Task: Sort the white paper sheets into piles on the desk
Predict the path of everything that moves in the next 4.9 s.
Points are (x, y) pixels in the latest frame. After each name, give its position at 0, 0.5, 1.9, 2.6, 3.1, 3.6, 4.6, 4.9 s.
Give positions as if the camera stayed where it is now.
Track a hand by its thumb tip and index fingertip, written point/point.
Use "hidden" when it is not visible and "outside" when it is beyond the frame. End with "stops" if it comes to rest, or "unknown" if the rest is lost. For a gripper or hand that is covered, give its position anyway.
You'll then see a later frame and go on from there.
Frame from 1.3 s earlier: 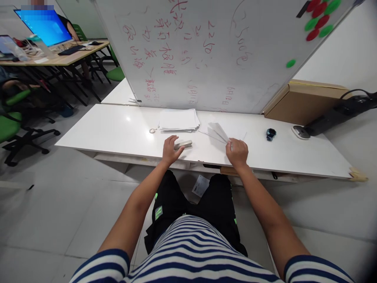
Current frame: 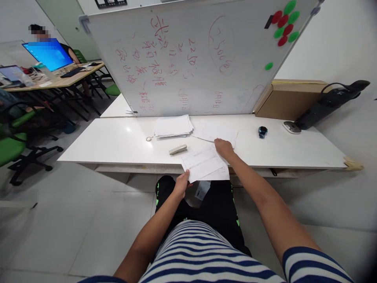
bunch of white paper sheets: (204, 164) (203, 163) (211, 177) (204, 148) (201, 150) (204, 154) (213, 167) (204, 166)
left hand: (189, 169)/(193, 174) (190, 170)/(193, 174) (196, 181)/(196, 183) (190, 152)/(188, 147) (191, 150)/(189, 147) (194, 153)/(193, 151) (184, 152)/(185, 146) (186, 142)/(186, 148)
right hand: (219, 144)/(217, 144) (218, 142)/(217, 143) (229, 169)/(233, 167) (217, 150)/(217, 144) (214, 152)/(213, 149) (214, 155)/(213, 151) (222, 173)/(222, 171) (214, 173)/(214, 170)

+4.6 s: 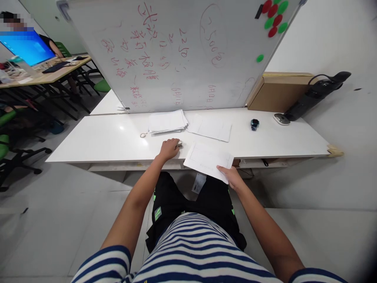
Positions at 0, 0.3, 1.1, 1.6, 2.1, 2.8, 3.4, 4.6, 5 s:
bunch of white paper sheets: (208, 160) (200, 160) (198, 158) (197, 158) (196, 157) (196, 158) (196, 158) (201, 162) (220, 156)
left hand: (179, 147)/(180, 142) (181, 136)/(181, 143) (185, 134)/(183, 139) (185, 137)/(183, 140) (186, 137)/(183, 140) (186, 138)/(184, 140) (186, 138)/(184, 140) (172, 133)/(174, 139) (164, 138)/(168, 143)
right hand: (217, 166)/(217, 164) (209, 165)/(209, 164) (207, 164)/(208, 163) (206, 163)/(207, 162) (205, 163)/(206, 162) (205, 163)/(206, 162) (205, 164)/(206, 162) (211, 166)/(212, 164) (232, 160)/(235, 153)

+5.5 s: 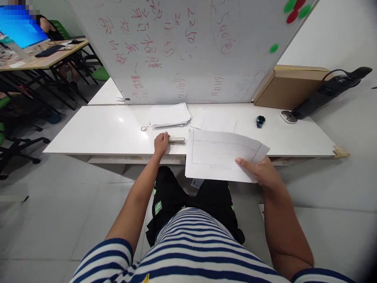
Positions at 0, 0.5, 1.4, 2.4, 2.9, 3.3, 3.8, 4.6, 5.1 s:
bunch of white paper sheets: (224, 155) (222, 155) (186, 115) (170, 114) stops
left hand: (166, 133)/(170, 138) (166, 133)/(170, 138) (175, 136)/(173, 140) (175, 136)/(173, 140) (174, 136)/(173, 140) (174, 136)/(173, 140) (174, 136)/(173, 139) (174, 136)/(173, 140) (168, 134)/(170, 139)
right hand: (236, 160)/(239, 150) (235, 160)/(236, 152) (196, 118)/(197, 115) (202, 128)/(205, 120) (214, 132)/(213, 132) (214, 132)/(213, 134) (212, 133)/(212, 134) (213, 132)/(212, 133) (220, 134)/(220, 135)

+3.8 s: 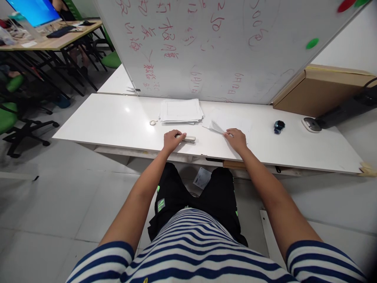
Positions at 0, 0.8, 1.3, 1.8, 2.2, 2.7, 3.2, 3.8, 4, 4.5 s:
bunch of white paper sheets: (227, 127) (227, 128) (226, 129) (214, 161) (211, 163) (213, 165) (214, 164) (218, 166) stops
left hand: (185, 134)/(183, 137) (185, 134)/(182, 137) (179, 131)/(180, 137) (199, 160)/(201, 160) (198, 166)/(197, 165) (199, 168)/(197, 167) (200, 166)/(198, 165) (202, 162)/(203, 162) stops
right hand: (225, 134)/(224, 135) (226, 133)/(224, 134) (236, 138)/(235, 138) (216, 175)/(213, 174) (231, 138)/(230, 130) (233, 137)/(230, 138) (241, 130)/(239, 128) (222, 178)/(215, 172) (225, 178)/(218, 171) (225, 179)/(221, 173)

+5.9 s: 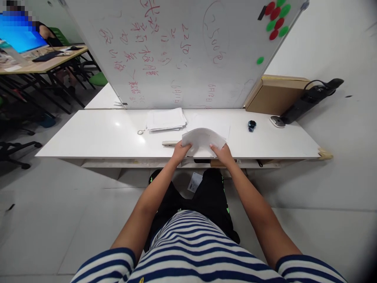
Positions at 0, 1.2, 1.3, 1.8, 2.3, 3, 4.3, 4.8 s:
bunch of white paper sheets: (203, 142) (200, 158) (197, 157) (195, 156) (194, 156) (193, 158) (194, 159) (202, 157)
left hand: (192, 143)/(192, 141) (176, 131)/(176, 131) (179, 131)/(178, 129) (180, 134)/(178, 131) (180, 134)/(178, 132) (180, 135)/(178, 132) (181, 136)/(181, 132) (161, 132)/(164, 135)
right hand: (211, 144)/(213, 139) (208, 164)/(208, 162) (205, 163)/(205, 161) (203, 162)/(204, 159) (202, 163)/(202, 161) (202, 164)/(201, 162) (202, 165)/(201, 163) (211, 163)/(212, 161)

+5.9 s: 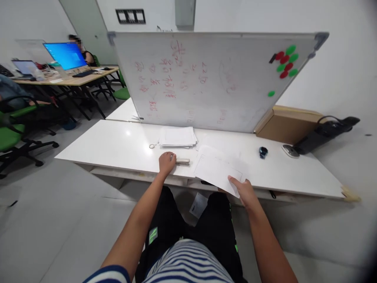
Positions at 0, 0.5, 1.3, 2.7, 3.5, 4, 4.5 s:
bunch of white paper sheets: (219, 168) (186, 135) (181, 137) (186, 137) stops
bunch of white paper sheets: (223, 146) (223, 146) (223, 146) (222, 151) (222, 154) (220, 153) (220, 176)
left hand: (175, 155)/(176, 155) (178, 154)/(176, 155) (178, 154)/(176, 156) (178, 153)/(177, 155) (178, 154)/(177, 155) (178, 154)/(177, 156) (183, 166)/(183, 164)
right hand: (229, 175)/(231, 172) (197, 139)/(197, 137) (194, 137)/(200, 133) (225, 155)/(227, 149) (220, 156)/(219, 156) (223, 155)/(222, 157) (221, 179)/(220, 178)

